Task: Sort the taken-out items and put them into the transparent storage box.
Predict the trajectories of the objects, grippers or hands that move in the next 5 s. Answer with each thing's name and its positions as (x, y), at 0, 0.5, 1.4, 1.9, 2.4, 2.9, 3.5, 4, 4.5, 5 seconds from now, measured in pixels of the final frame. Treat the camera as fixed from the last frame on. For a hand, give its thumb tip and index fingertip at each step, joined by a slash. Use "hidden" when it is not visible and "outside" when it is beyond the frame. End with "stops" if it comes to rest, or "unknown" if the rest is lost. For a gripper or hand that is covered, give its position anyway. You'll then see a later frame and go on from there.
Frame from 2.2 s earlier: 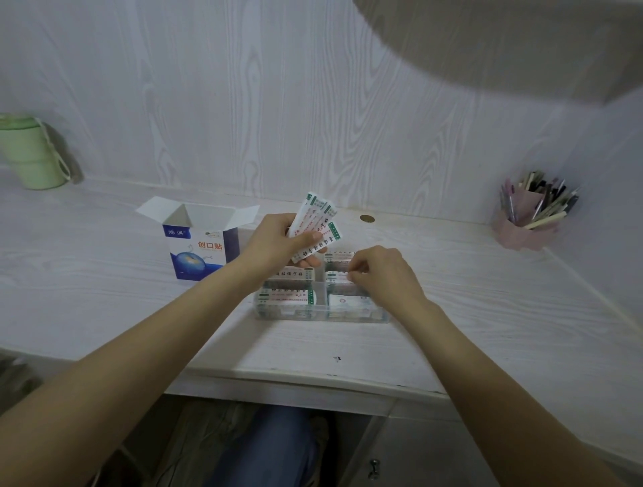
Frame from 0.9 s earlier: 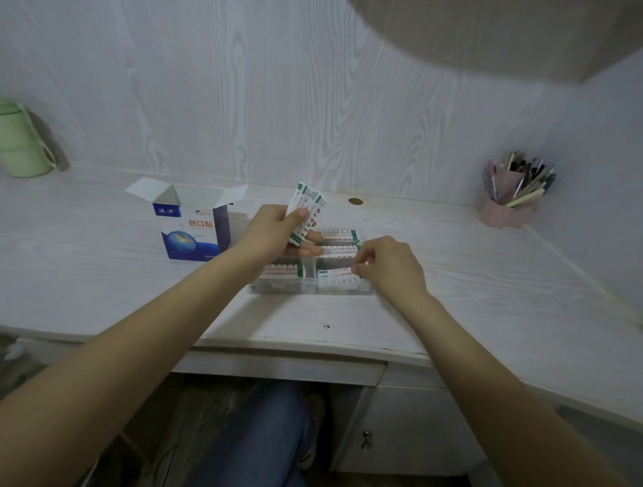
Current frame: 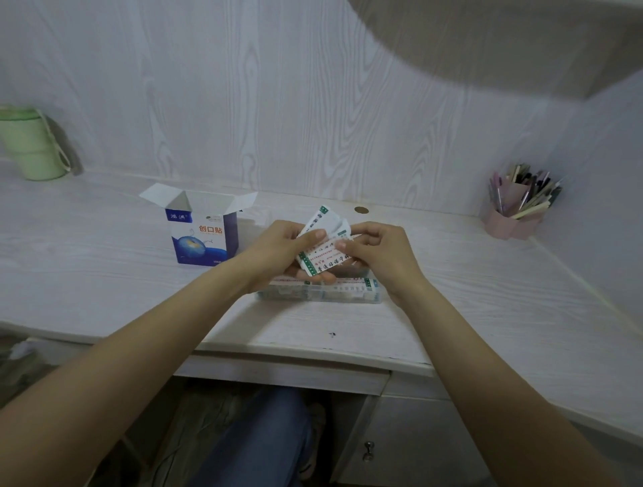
bunch of wrapped bandages: (323, 231) (308, 220) (312, 221) (320, 225) (313, 216) (315, 218) (317, 225) (309, 218) (311, 220) (336, 234)
wrapped bandage strip: (329, 255) (345, 252) (344, 282) hidden hidden hidden hidden hidden hidden hidden
wrapped bandage strip: hidden hidden hidden (332, 245) (353, 267) (345, 283) hidden hidden hidden hidden
wrapped bandage strip: hidden hidden hidden hidden hidden hidden (343, 238) (351, 278) (344, 282) hidden
left hand: (325, 233)/(332, 244) (312, 226)/(315, 233) (317, 227)/(320, 234) (328, 230)/(335, 235) (317, 221)/(322, 233) (320, 223)/(325, 235) (328, 232)/(331, 239) (319, 223)/(324, 233) (321, 224)/(327, 237) (345, 237)/(349, 252)
right hand: (338, 244)/(340, 237) (360, 242)/(363, 244) (347, 276)/(353, 277) (346, 239)/(348, 233) (362, 263)/(363, 262) (350, 274)/(350, 277) (360, 232)/(362, 231) (365, 272)/(364, 267) (348, 275)/(349, 276) (335, 239)/(344, 227)

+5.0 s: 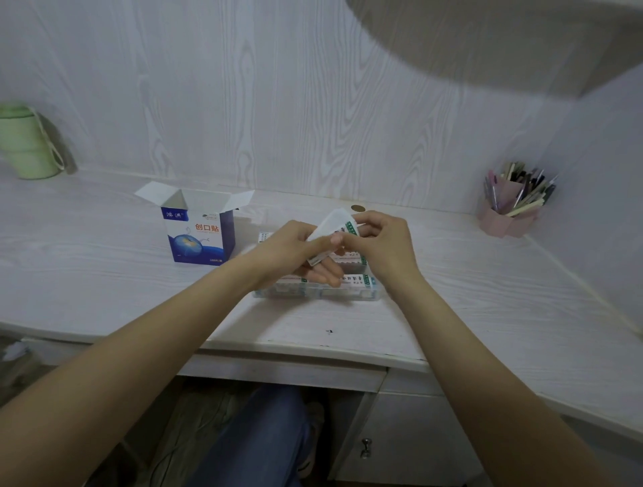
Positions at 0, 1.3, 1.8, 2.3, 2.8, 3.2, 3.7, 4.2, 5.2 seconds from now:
bunch of wrapped bandages: (333, 231) (318, 224) (303, 223) (307, 221) (307, 223) (311, 227) (307, 225) (315, 226) (345, 249)
wrapped bandage strip: hidden (343, 238) (341, 244) (355, 265) (341, 280) (344, 279) hidden hidden hidden
wrapped bandage strip: hidden hidden hidden hidden hidden hidden (358, 264) (342, 278) hidden
left hand: (341, 234)/(346, 249) (329, 233)/(329, 233) (304, 219)/(313, 230) (310, 215)/(318, 226) (309, 217)/(317, 226) (315, 227)/(319, 233) (313, 226)/(314, 228) (325, 232)/(326, 232) (344, 245)/(333, 263)
right hand: (332, 236)/(340, 224) (338, 234)/(340, 228) (359, 237)/(358, 246) (360, 242)/(367, 246) (340, 268)/(345, 268) (336, 238)/(340, 239) (368, 259)/(365, 251) (353, 255)/(351, 258) (352, 248)/(348, 242)

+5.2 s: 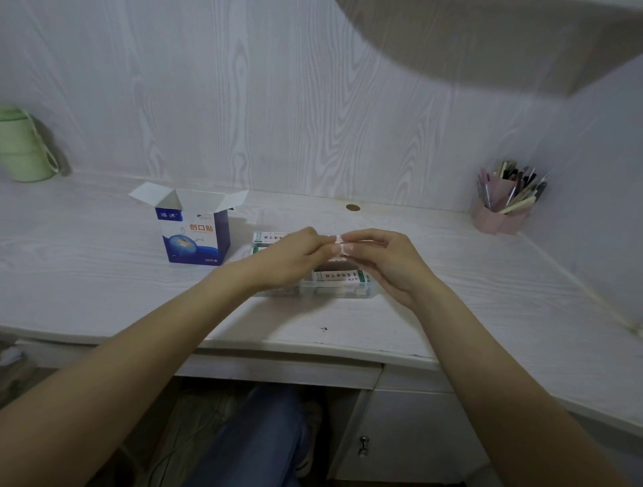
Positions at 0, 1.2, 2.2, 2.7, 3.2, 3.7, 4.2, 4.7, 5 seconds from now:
blue and white bandage carton: (194, 230) (194, 230) (194, 230) (183, 226) (171, 237) (180, 246) stops
bunch of wrapped bandages: (339, 247) (340, 277) hidden hidden hidden hidden hidden hidden hidden
small stack of wrapped bandages: hidden hidden hidden hidden (182, 249) (182, 262) (183, 275) (188, 277) (193, 275)
left hand: (337, 243)/(327, 261) (331, 269)/(327, 259) (236, 199)/(245, 191) (178, 235)/(182, 178) (152, 265)/(163, 207) (152, 278)/(165, 222) (154, 281)/(164, 229) (158, 280)/(165, 232) (162, 280)/(166, 233)
right hand: (345, 245)/(342, 240) (353, 271)/(350, 274) (272, 206)/(270, 204) (212, 204)/(213, 190) (216, 223)/(203, 223) (190, 285)/(177, 275) (176, 283)/(172, 267) (188, 281)/(182, 276) (190, 276)/(181, 277)

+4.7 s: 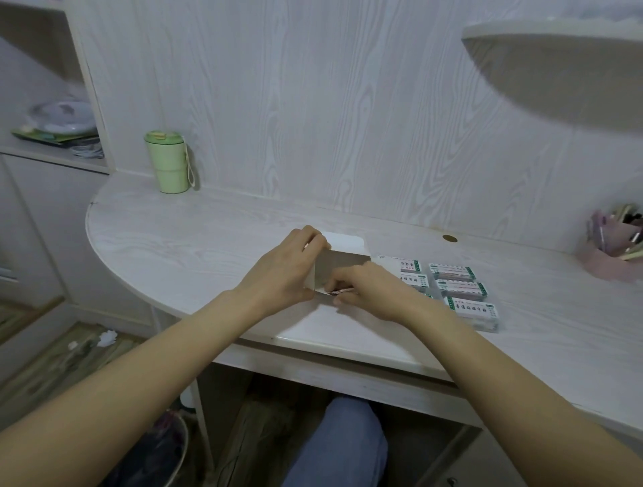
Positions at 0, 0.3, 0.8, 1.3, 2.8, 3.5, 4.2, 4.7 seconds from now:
blue and white bandage carton: (339, 266) (339, 266) (342, 257) (345, 252) (353, 253) stops
small stack of wrapped bandages: (335, 291) (342, 290) (355, 253) (358, 217) (471, 272) (472, 291) (447, 265) (450, 264)
wrapped bandage strip: hidden hidden hidden hidden (481, 263) (483, 250) (481, 284) (467, 301)
left hand: (312, 291)/(323, 249) (316, 292)/(324, 251) (326, 267)/(334, 219) (342, 231)/(341, 198) (475, 268)/(458, 269) (471, 277)/(456, 278) (444, 253)/(427, 260) (445, 251)/(428, 259)
right hand: (337, 295)/(329, 289) (342, 291)/(332, 291) (372, 248)/(359, 241) (369, 209)/(364, 206) (488, 271)/(495, 272) (487, 268)/(487, 268) (494, 289)/(487, 282) (488, 295)/(477, 291)

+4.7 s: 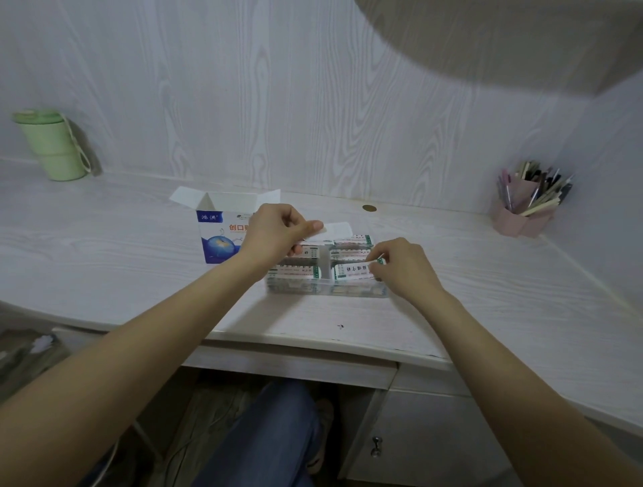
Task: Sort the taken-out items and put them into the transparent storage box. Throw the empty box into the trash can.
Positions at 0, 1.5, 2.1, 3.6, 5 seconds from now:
small stack of wrapped bandages: (328, 233) (311, 235) (261, 220) (357, 270) (358, 275)
wrapped bandage strip: hidden (333, 235) (296, 265) hidden (294, 271)
left hand: (320, 220)/(303, 230) (307, 228)/(301, 231) (258, 215)/(247, 220) (339, 261)/(339, 260) (320, 228)/(319, 221)
right hand: (375, 262)/(367, 258) (350, 233)/(351, 232) (311, 261)/(305, 253) (375, 259)/(370, 259) (373, 240)/(377, 238)

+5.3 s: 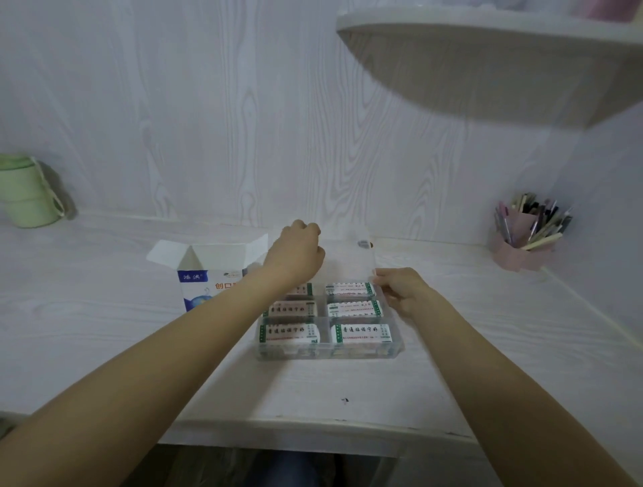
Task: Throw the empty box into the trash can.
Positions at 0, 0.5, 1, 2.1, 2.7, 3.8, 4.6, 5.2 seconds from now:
transparent storage box with lid: (327, 319) (325, 318) (326, 322) (322, 326) (320, 331) (324, 331) (323, 330) (326, 336)
left hand: (315, 243)/(313, 231) (293, 217)/(298, 183) (298, 238)/(302, 213) (274, 335)/(288, 319) (292, 342)/(296, 329) (281, 327)/(284, 331) (285, 336)/(281, 336) (161, 276)/(149, 241)
right hand: (372, 285)/(368, 278) (372, 274)/(373, 262) (375, 250)/(374, 224) (379, 346)/(368, 316) (363, 351)/(370, 339) (373, 340)/(370, 331) (375, 340)/(370, 334) (221, 320)/(258, 263)

